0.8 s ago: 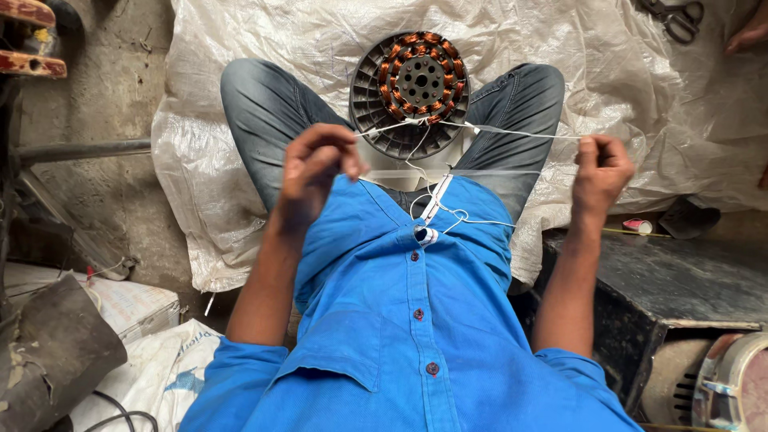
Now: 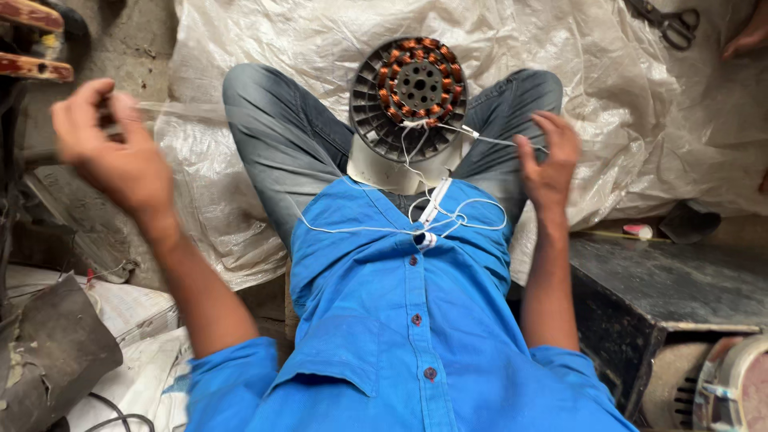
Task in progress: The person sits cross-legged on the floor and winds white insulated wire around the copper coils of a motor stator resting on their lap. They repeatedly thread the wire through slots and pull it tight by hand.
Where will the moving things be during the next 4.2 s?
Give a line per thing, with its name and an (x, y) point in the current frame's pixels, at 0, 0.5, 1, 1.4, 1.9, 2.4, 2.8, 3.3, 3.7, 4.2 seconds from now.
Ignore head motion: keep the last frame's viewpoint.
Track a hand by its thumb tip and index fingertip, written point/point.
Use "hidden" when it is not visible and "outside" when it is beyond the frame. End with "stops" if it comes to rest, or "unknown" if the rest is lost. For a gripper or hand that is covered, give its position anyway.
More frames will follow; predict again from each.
white insulated wire: (418, 127) (428, 133) (444, 127) (443, 129) (470, 130) (449, 135) (480, 133) (442, 128) (496, 142) (447, 128)
left hand: (121, 112)/(97, 100) (422, 146)/(417, 118) (419, 140)/(414, 116) (411, 132)/(413, 117) (410, 130)/(413, 115) (410, 133)/(413, 117) (402, 136)/(412, 116) stops
right hand: (518, 138)/(533, 119) (439, 158)/(440, 149) (635, 187)/(637, 186) (503, 145)/(523, 119) (605, 163)/(592, 168) (454, 151)/(469, 129) (654, 184)/(633, 183) (442, 144)/(453, 132) (609, 175)/(605, 178) (449, 149)/(464, 131)

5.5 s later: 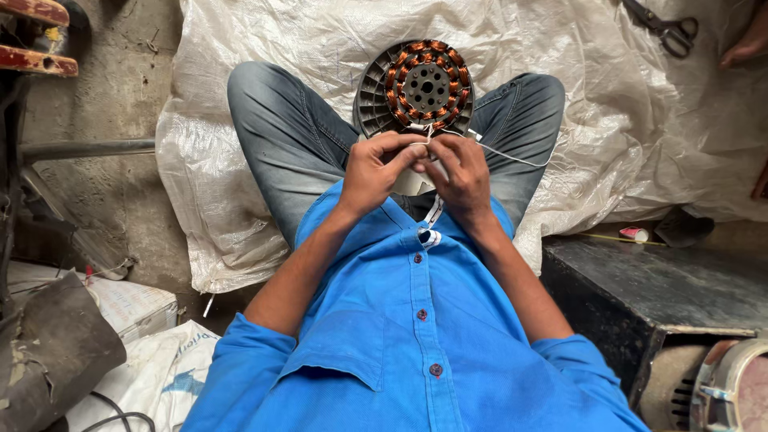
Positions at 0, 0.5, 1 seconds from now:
white insulated wire: (434, 138) (433, 122) (435, 123)
left hand: (417, 148)/(423, 137) (407, 94)/(418, 93) (414, 142)/(423, 126)
right hand: (423, 160)/(427, 139) (428, 138)/(430, 132) (441, 140)/(445, 136)

